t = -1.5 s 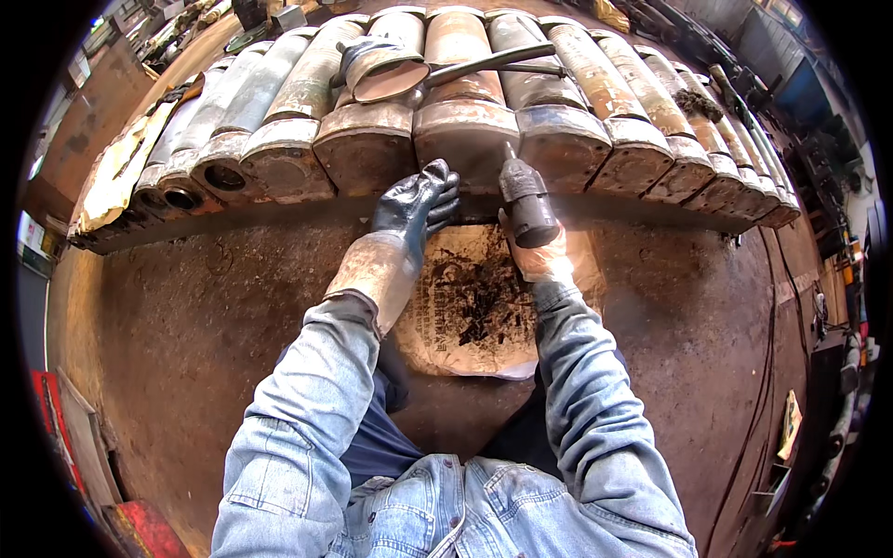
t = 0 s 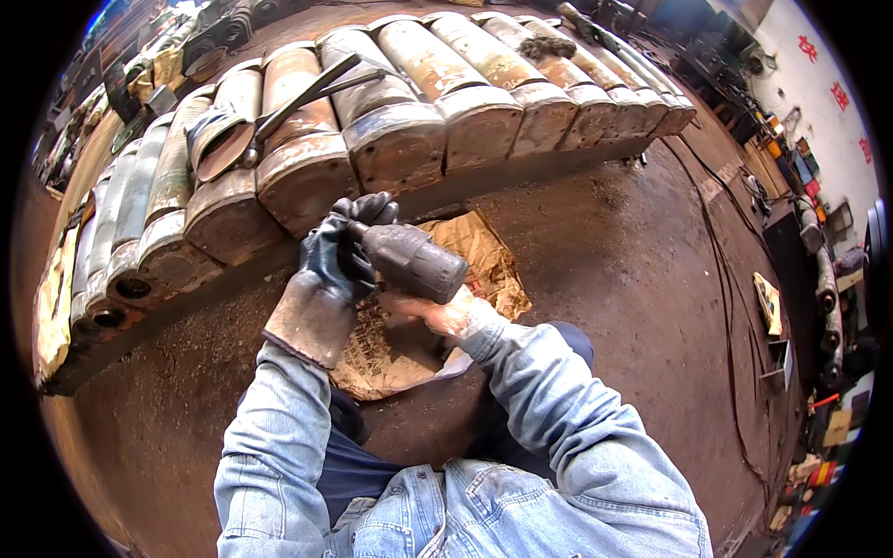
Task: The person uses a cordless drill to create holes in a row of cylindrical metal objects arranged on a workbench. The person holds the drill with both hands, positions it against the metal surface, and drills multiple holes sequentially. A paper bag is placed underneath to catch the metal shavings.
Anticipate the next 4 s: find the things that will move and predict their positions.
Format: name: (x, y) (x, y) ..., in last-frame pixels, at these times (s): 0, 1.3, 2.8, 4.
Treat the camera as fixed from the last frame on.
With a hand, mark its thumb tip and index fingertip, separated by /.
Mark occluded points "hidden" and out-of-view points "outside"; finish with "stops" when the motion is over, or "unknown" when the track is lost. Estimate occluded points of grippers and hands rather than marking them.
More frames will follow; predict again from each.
black cordless drill (impact wrench): (413, 265) (408, 234) (382, 244) (416, 266)
left hand: (341, 204)/(356, 202) (362, 238)/(352, 233) (343, 238)/(343, 233) (355, 205)/(370, 222)
right hand: (385, 307)/(383, 275) (381, 259)/(395, 274) (376, 240)/(371, 235) (393, 300)/(396, 263)

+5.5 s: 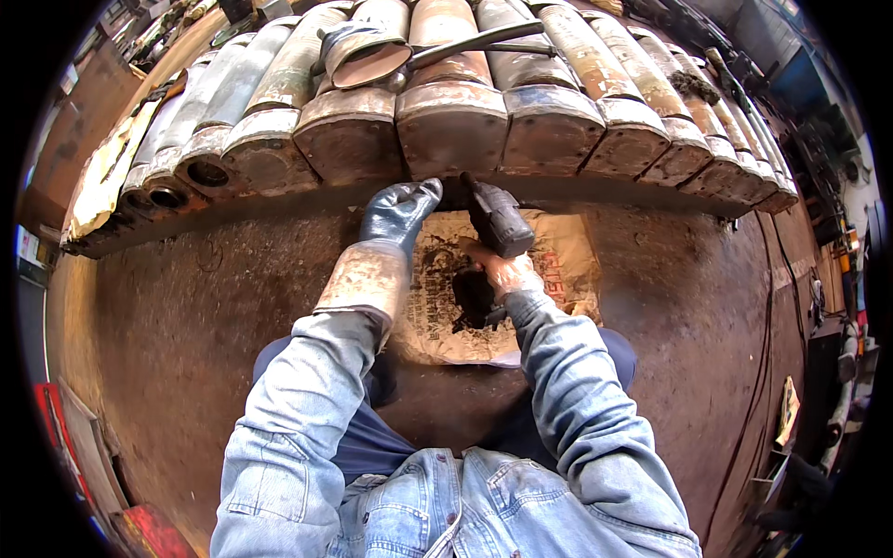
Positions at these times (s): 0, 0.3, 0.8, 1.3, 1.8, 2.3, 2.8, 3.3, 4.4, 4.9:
black cordless drill (impact wrench): (495, 225) (479, 219) (459, 225) (467, 225) (463, 226) (481, 227) (512, 263) (513, 250) (464, 214) (436, 216)
left hand: (437, 189)/(430, 190) (403, 167)/(405, 165) (384, 160)/(387, 151) (380, 157)/(383, 153) (391, 158)/(393, 158) (409, 160)/(405, 173) (474, 178)/(490, 199) (457, 163)/(478, 168) (385, 170)/(387, 162) (350, 151)/(352, 148)
right hand: (463, 250)/(475, 234) (449, 241)/(459, 238) (447, 230)/(455, 220) (465, 222)/(467, 215) (456, 235)/(471, 216) (465, 248)/(475, 213) (478, 288)/(490, 232) (480, 286)/(487, 242) (432, 238)/(444, 237) (410, 225)/(424, 218)

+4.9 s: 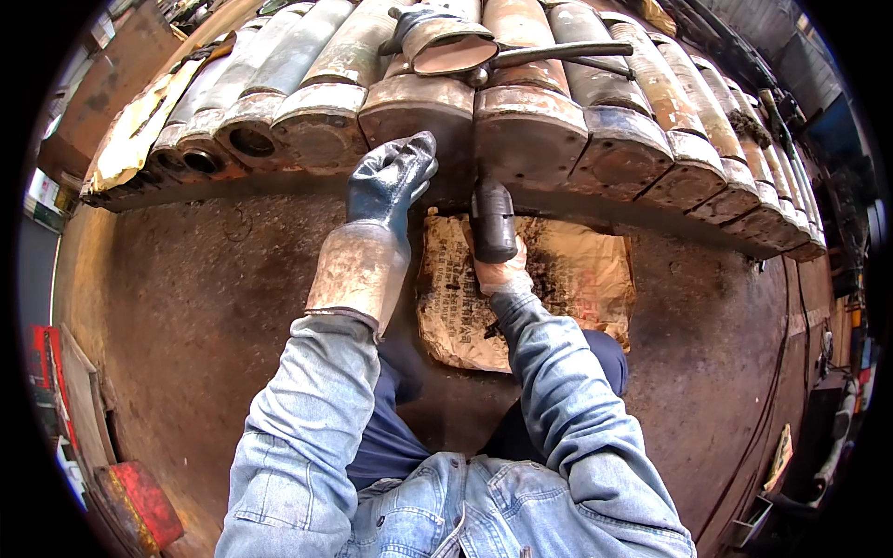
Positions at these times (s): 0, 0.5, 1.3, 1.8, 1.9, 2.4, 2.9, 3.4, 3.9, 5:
black cordless drill (impact wrench): (493, 222) (482, 221) (527, 243) (549, 254) (551, 254) (547, 250) (534, 205) (488, 198) (494, 194) (523, 202)
left hand: (425, 144)/(423, 141) (428, 152)/(426, 151) (486, 161)/(490, 190) (507, 166)/(515, 173) (506, 165)/(514, 170) (491, 160)/(500, 167) (459, 178)/(454, 176) (442, 154)/(444, 157) (419, 161)/(417, 161) (465, 147)/(467, 166)
right hand: (466, 228)/(479, 222) (499, 214)/(483, 216) (488, 260)/(505, 215) (512, 282)/(518, 263) (513, 280)/(518, 266) (511, 272)/(519, 263) (495, 226)/(504, 211) (473, 213)/(490, 195) (489, 200)/(483, 191) (506, 226)/(522, 205)

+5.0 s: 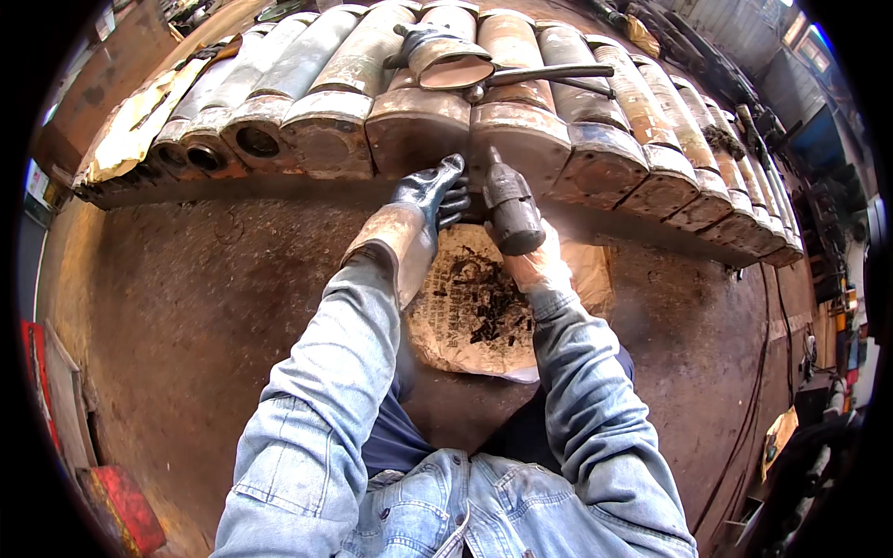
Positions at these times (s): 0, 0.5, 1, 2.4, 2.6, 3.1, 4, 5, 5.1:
black cordless drill (impact wrench): (512, 208) (576, 274) (629, 319) (673, 308) (663, 302) (646, 289) (590, 267) (538, 270) (538, 268)
left hand: (461, 156)/(462, 174) (538, 180)/(567, 207) (578, 219)/(588, 224) (436, 287)/(411, 290) (421, 283)/(405, 289) (383, 292)/(375, 294) (263, 296)/(261, 290) (319, 464)/(318, 458) (321, 468)/(319, 462)
right hand: (497, 229)/(510, 211) (539, 296)/(555, 235) (588, 333)/(619, 271) (631, 320)/(638, 297) (626, 304)/(635, 283) (598, 313)/(604, 287) (542, 291)/(553, 254) (503, 298)/(514, 269) (506, 296)/(516, 268)

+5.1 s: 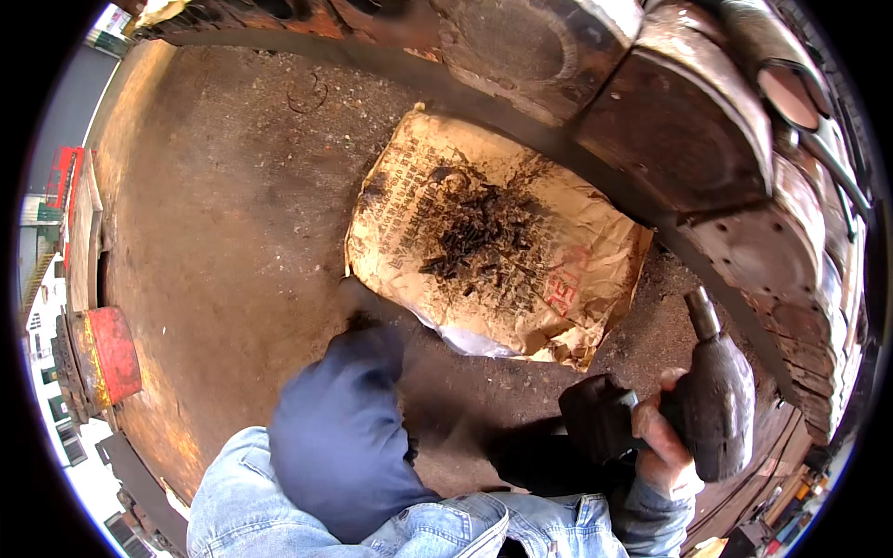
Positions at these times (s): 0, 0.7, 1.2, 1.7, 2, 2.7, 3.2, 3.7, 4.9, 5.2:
black cordless drill (impact wrench): (699, 406) (685, 456) (626, 491) (670, 440) (678, 441) (666, 427) (704, 353) (695, 274) (685, 259) (694, 261)
left hand: (320, 411)/(321, 400) (299, 309)/(303, 303) (286, 288)/(292, 282) (258, 333)/(258, 324) (249, 284)/(250, 274) (240, 260)/(242, 247) (304, 41)/(336, 22) (408, 115)/(450, 107) (427, 137)/(474, 132) (446, 114)/(492, 132)
right hand: (646, 411)/(676, 379) (611, 434)/(667, 409) (576, 448)/(623, 415) (636, 413)/(653, 391) (650, 415)/(667, 385) (623, 401)/(626, 381) (639, 317)/(637, 334) (659, 239)/(641, 251) (640, 220)/(647, 215) (657, 247)/(679, 246)

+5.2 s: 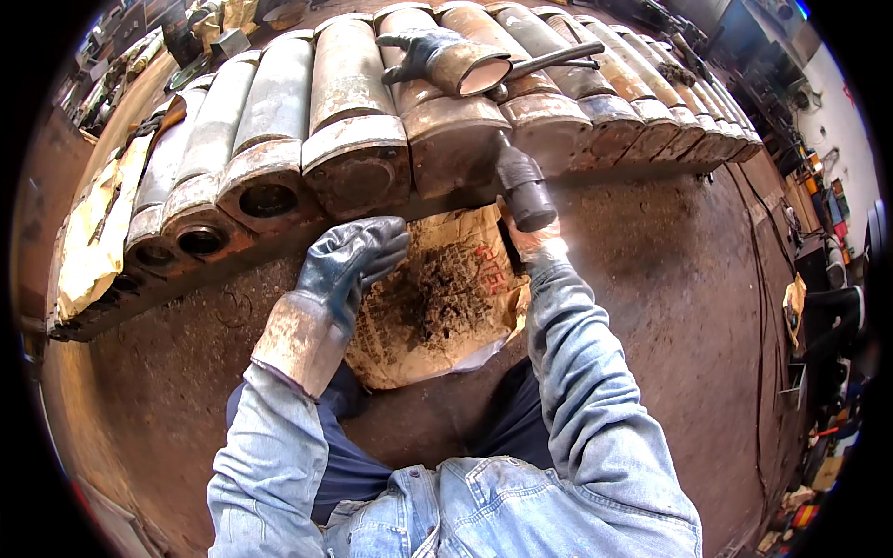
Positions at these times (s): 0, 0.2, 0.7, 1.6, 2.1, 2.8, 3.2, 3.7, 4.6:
black cordless drill (impact wrench): (523, 188) (526, 188) (539, 247) (508, 259) (547, 250) (542, 237) (554, 238) (540, 231) (536, 231)
left hand: (377, 229)/(390, 227) (391, 211)/(402, 218) (446, 181)/(460, 204) (444, 179)/(463, 182) (453, 250)/(422, 218) (320, 124)/(304, 96) (310, 135)/(309, 117) (314, 134)/(307, 112) (339, 137)/(315, 114)
right hand: (500, 203)/(512, 191) (499, 203)/(513, 190) (503, 270)/(507, 253) (479, 296)/(479, 280) (508, 274)/(510, 254) (509, 264)/(515, 242) (513, 264)/(518, 244) (502, 262)/(506, 242) (500, 259)/(505, 239)

